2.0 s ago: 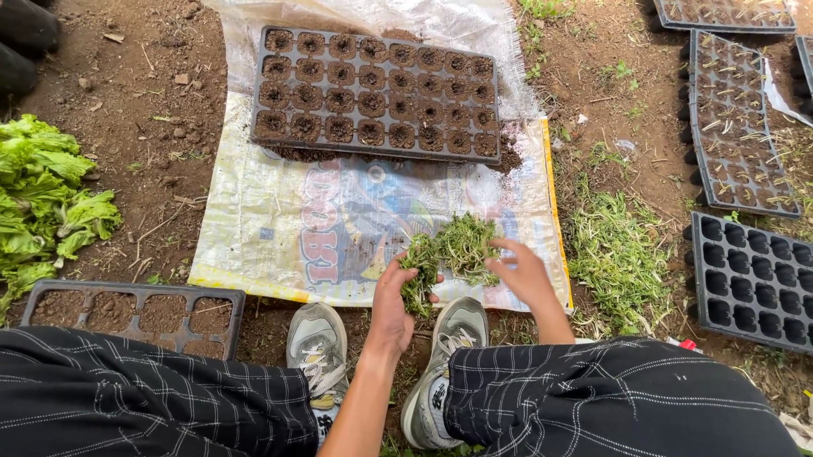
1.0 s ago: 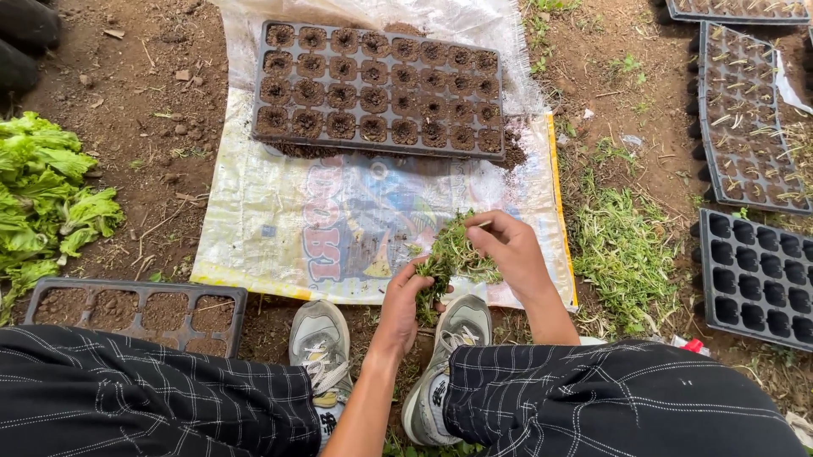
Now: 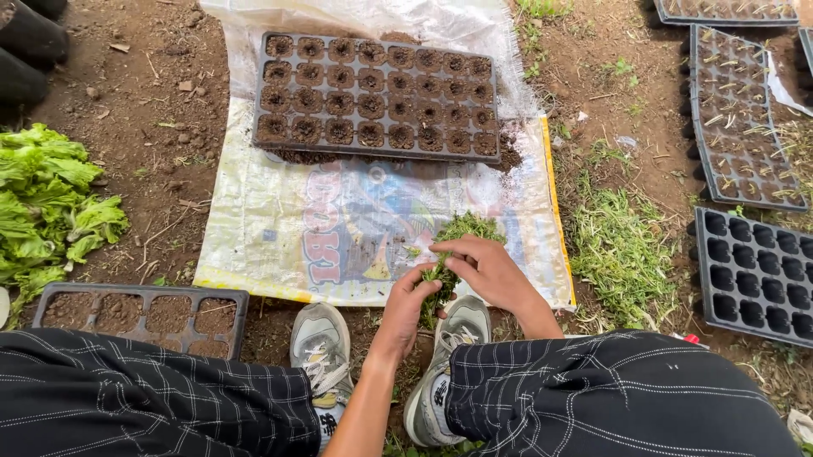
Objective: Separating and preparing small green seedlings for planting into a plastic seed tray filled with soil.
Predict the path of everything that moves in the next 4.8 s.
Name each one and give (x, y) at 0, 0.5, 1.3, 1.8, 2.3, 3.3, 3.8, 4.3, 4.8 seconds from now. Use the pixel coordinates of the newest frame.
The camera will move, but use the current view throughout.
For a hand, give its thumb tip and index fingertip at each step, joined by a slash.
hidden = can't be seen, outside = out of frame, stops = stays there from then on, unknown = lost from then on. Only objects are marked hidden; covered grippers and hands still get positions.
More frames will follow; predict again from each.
left hand: (434, 280)/(442, 267) (448, 282)/(442, 268) (449, 285)/(449, 267) (419, 269)/(442, 262) (440, 282)/(447, 268) (439, 282)/(445, 264) (432, 278)/(434, 264) (432, 276)/(435, 261) (442, 279)/(444, 272)
right hand: (452, 258)/(433, 248) (458, 257)/(445, 253) (452, 261)/(446, 258) (456, 264)/(457, 277) (443, 265)/(444, 268) (531, 239)/(529, 235) (522, 246)/(520, 241) (459, 280)/(456, 271) (449, 283)/(443, 278)

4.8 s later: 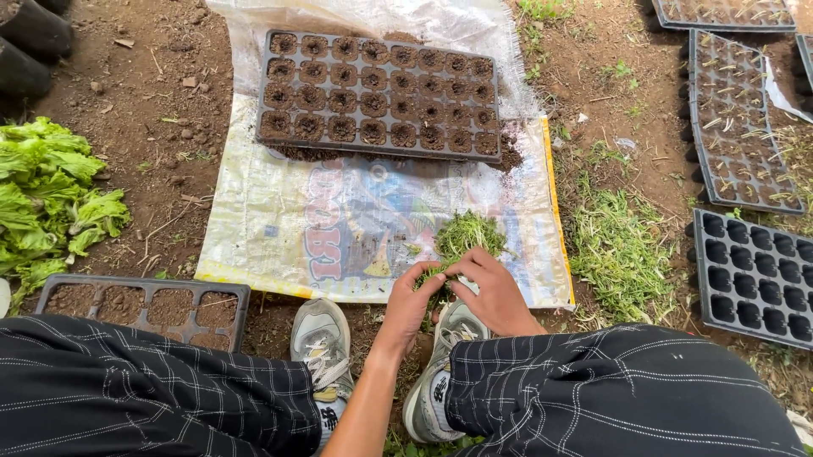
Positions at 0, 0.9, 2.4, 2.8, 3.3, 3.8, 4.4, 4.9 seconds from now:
left hand: (445, 277)/(446, 269) (426, 267)/(430, 256) (437, 274)/(436, 260) (430, 269)/(433, 260) (425, 268)/(428, 257) (434, 274)/(436, 263) (429, 270)/(428, 257) (431, 273)/(426, 257)
right hand: (451, 280)/(445, 275) (471, 274)/(475, 261) (475, 270)/(473, 262) (489, 267)/(486, 261) (485, 257)/(487, 249) (449, 275)/(445, 272) (462, 264)/(460, 256) (471, 260)/(467, 254)

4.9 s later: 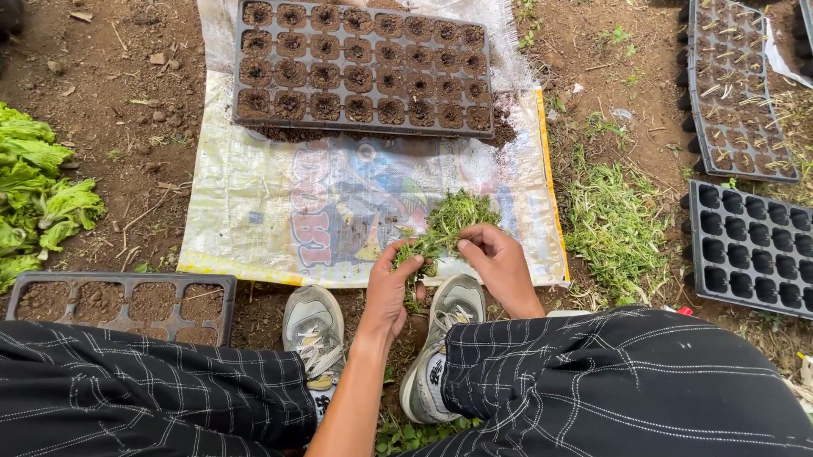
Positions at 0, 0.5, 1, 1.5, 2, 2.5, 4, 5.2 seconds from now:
left hand: (421, 258)/(415, 242) (417, 256)/(414, 241) (426, 259)/(426, 246) (416, 255)/(421, 246) (413, 255)/(418, 247) (436, 259)/(425, 246) (416, 259)/(408, 245) (401, 248)/(426, 245)
right hand: (462, 243)/(458, 237) (495, 218)/(492, 212) (438, 243)/(434, 242) (464, 231)/(463, 226) (474, 232)/(472, 220) (439, 256)/(444, 231) (445, 252)/(441, 251) (433, 251)/(429, 249)

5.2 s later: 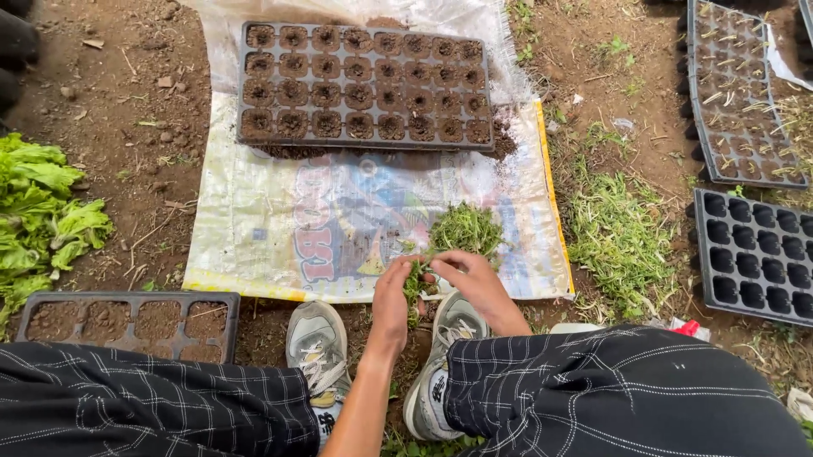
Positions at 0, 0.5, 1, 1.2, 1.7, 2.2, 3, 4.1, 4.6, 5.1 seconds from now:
bunch of small green seedlings: (417, 281) (427, 279) (426, 277) (420, 272) (414, 264) (410, 264) (417, 259) (407, 263) (408, 261) (419, 273)
left hand: (403, 260)/(427, 257) (428, 267)/(434, 259) (429, 269)/(436, 270) (418, 264)/(428, 264) (408, 259)/(418, 256) (401, 260)/(409, 259) (412, 262)/(421, 260) (405, 264)/(405, 256) (402, 261)/(400, 249) (421, 266)/(426, 249)
right hand: (435, 263)/(431, 261) (453, 247)/(455, 248) (457, 243)/(457, 240) (450, 251)/(447, 250) (447, 274)/(444, 272) (505, 228)/(499, 226) (427, 274)/(429, 266) (463, 250)/(460, 239) (470, 249)/(463, 241) (442, 256)/(447, 221)

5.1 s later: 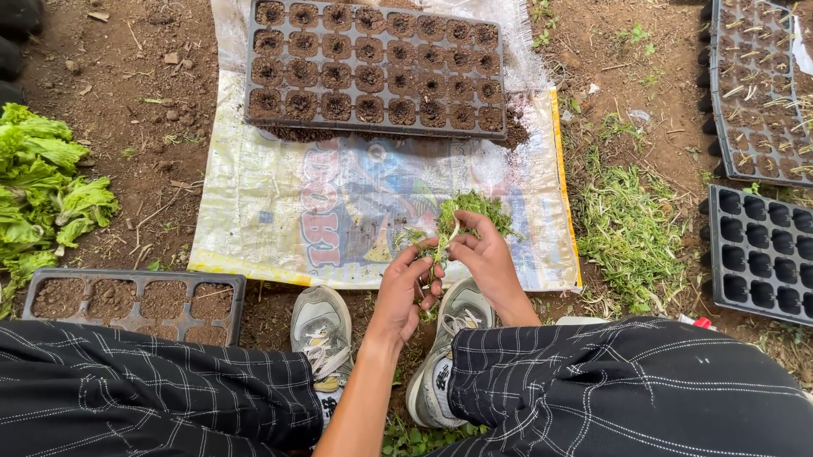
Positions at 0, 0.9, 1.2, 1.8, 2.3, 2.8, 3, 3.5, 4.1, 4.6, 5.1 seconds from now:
bunch of small green seedlings: (427, 264) (448, 269) (436, 270) (432, 267) (436, 262) (427, 264) (425, 268) (418, 263) (412, 296) (405, 267) (420, 278)
seedling with thick white stem: (453, 230) (459, 216) (503, 195) (526, 203) (471, 236) (495, 219) (508, 210) (433, 248) (512, 205) (413, 252) (450, 226)
left hand: (429, 258)/(435, 240) (450, 280)/(459, 264) (431, 273)/(437, 256) (428, 268)/(433, 255) (433, 266)/(437, 252) (427, 265)/(433, 256) (415, 253)/(434, 252) (394, 243)/(421, 237) (364, 242)/(405, 232) (369, 241)/(402, 237) (384, 239)/(429, 247)
right hand: (450, 248)/(457, 212) (459, 236)/(460, 199) (499, 203)/(509, 184) (523, 209)/(538, 196) (454, 261)/(478, 228) (484, 235)/(501, 204) (492, 227)/(517, 200) (420, 282)/(433, 234) (489, 224)/(519, 193) (412, 285)/(407, 236) (444, 250)/(452, 216)

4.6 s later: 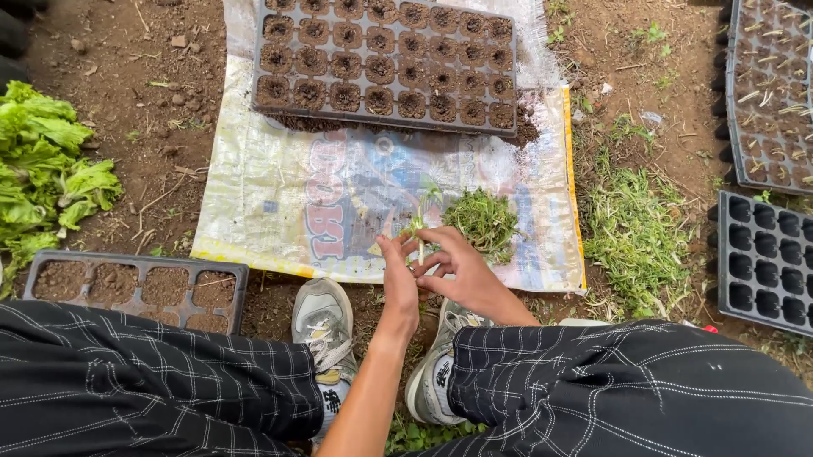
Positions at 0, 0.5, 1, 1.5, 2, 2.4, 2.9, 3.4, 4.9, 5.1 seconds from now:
bunch of small green seedlings: (412, 260) (427, 271) (428, 255) (439, 258) (446, 257) (437, 259) (433, 263) (442, 268) (461, 260) (463, 261)
seedling with thick white stem: (420, 245) (459, 220) (462, 237) (469, 255) (477, 264) (501, 238) (504, 231) (480, 237) (500, 220) (492, 225)
left hand: (377, 234)/(409, 231) (392, 232)/(437, 240) (444, 258)/(442, 242) (455, 270)/(444, 244) (457, 272)/(456, 245) (445, 262)/(442, 245) (430, 253)/(439, 248) (459, 258)/(457, 257) (459, 261)/(459, 259) (465, 264)/(465, 262)
right hand: (419, 279)/(415, 229) (453, 245)/(461, 210) (459, 258)/(460, 218) (476, 264)/(467, 239) (473, 264)/(468, 251) (490, 253)/(502, 226) (489, 255)/(504, 218) (466, 268)/(483, 224) (492, 247)/(501, 206) (491, 251)/(493, 210)

